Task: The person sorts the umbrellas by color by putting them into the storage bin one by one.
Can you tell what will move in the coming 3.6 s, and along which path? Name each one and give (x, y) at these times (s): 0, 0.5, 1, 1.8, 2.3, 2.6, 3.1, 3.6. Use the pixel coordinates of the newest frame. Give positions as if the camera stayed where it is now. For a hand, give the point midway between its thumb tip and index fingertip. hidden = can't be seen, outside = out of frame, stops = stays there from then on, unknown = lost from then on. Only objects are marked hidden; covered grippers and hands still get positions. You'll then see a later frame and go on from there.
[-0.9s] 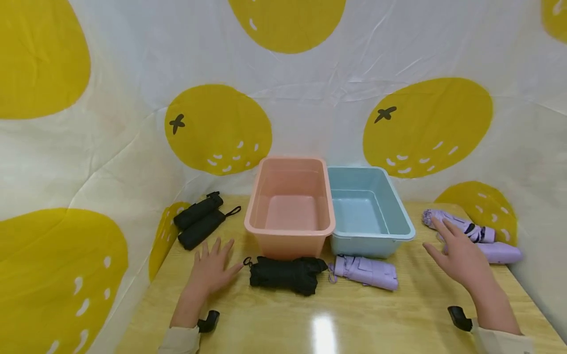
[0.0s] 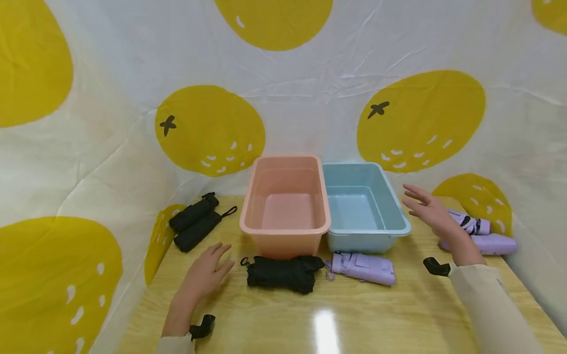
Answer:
left hand: (228, 257) (228, 257) (223, 256) (205, 231) (195, 229) (198, 228) stops
right hand: (406, 192) (395, 190) (391, 188) stops

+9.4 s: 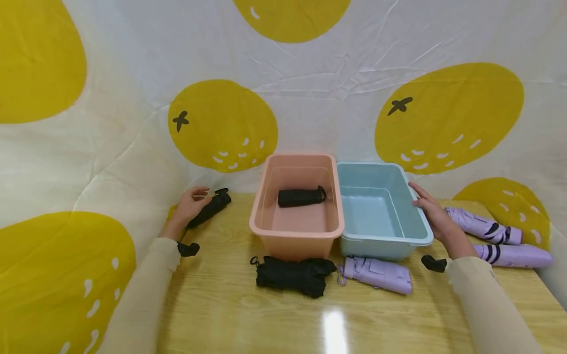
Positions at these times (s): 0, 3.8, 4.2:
black folded umbrella: (206, 208) (286, 168) (298, 171)
left hand: (207, 194) (284, 172) (296, 173)

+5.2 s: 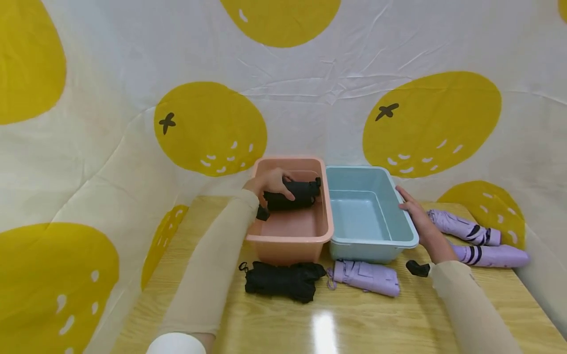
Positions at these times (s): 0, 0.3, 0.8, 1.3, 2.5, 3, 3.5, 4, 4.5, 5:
black folded umbrella: (291, 193) (290, 196) (291, 202) (291, 208) (293, 217) stops
loosely folded black umbrella: (283, 280) (283, 280) (283, 280) (283, 280) (283, 280) (283, 280) (283, 280) (284, 282) (281, 283) (242, 286)
left hand: (294, 191) (293, 196) (295, 205) (295, 207) (315, 174) (327, 217) (320, 287) (292, 292) (286, 291) (249, 293)

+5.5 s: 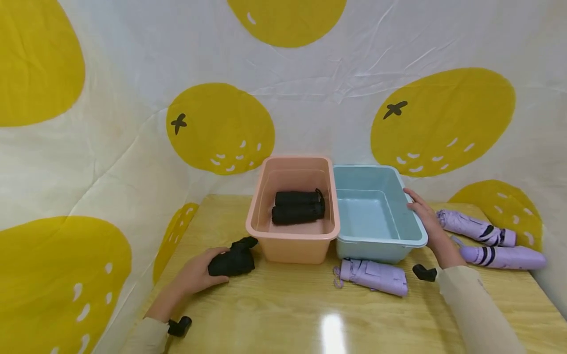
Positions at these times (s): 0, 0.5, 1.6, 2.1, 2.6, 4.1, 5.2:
loosely folded black umbrella: (224, 264) (225, 237) (217, 200) (234, 170) (277, 161) (297, 186) (300, 197)
left hand: (227, 267) (227, 238) (216, 200) (234, 169) (279, 159) (304, 185) (306, 196)

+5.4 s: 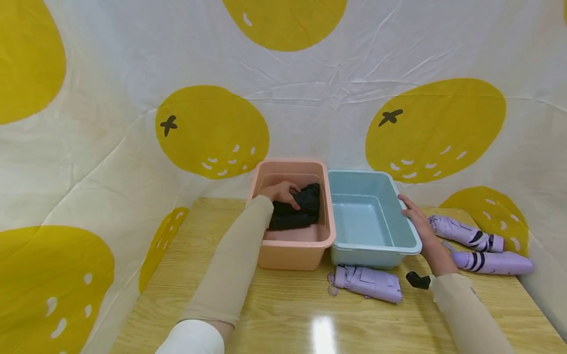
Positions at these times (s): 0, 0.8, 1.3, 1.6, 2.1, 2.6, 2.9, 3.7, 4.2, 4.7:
left hand: (300, 200) (301, 176) (272, 174) (255, 178) (253, 189) stops
right hand: (403, 202) (404, 203) (405, 204) (405, 203) (404, 204) (404, 202) (409, 204) (387, 268) (363, 290) (365, 294)

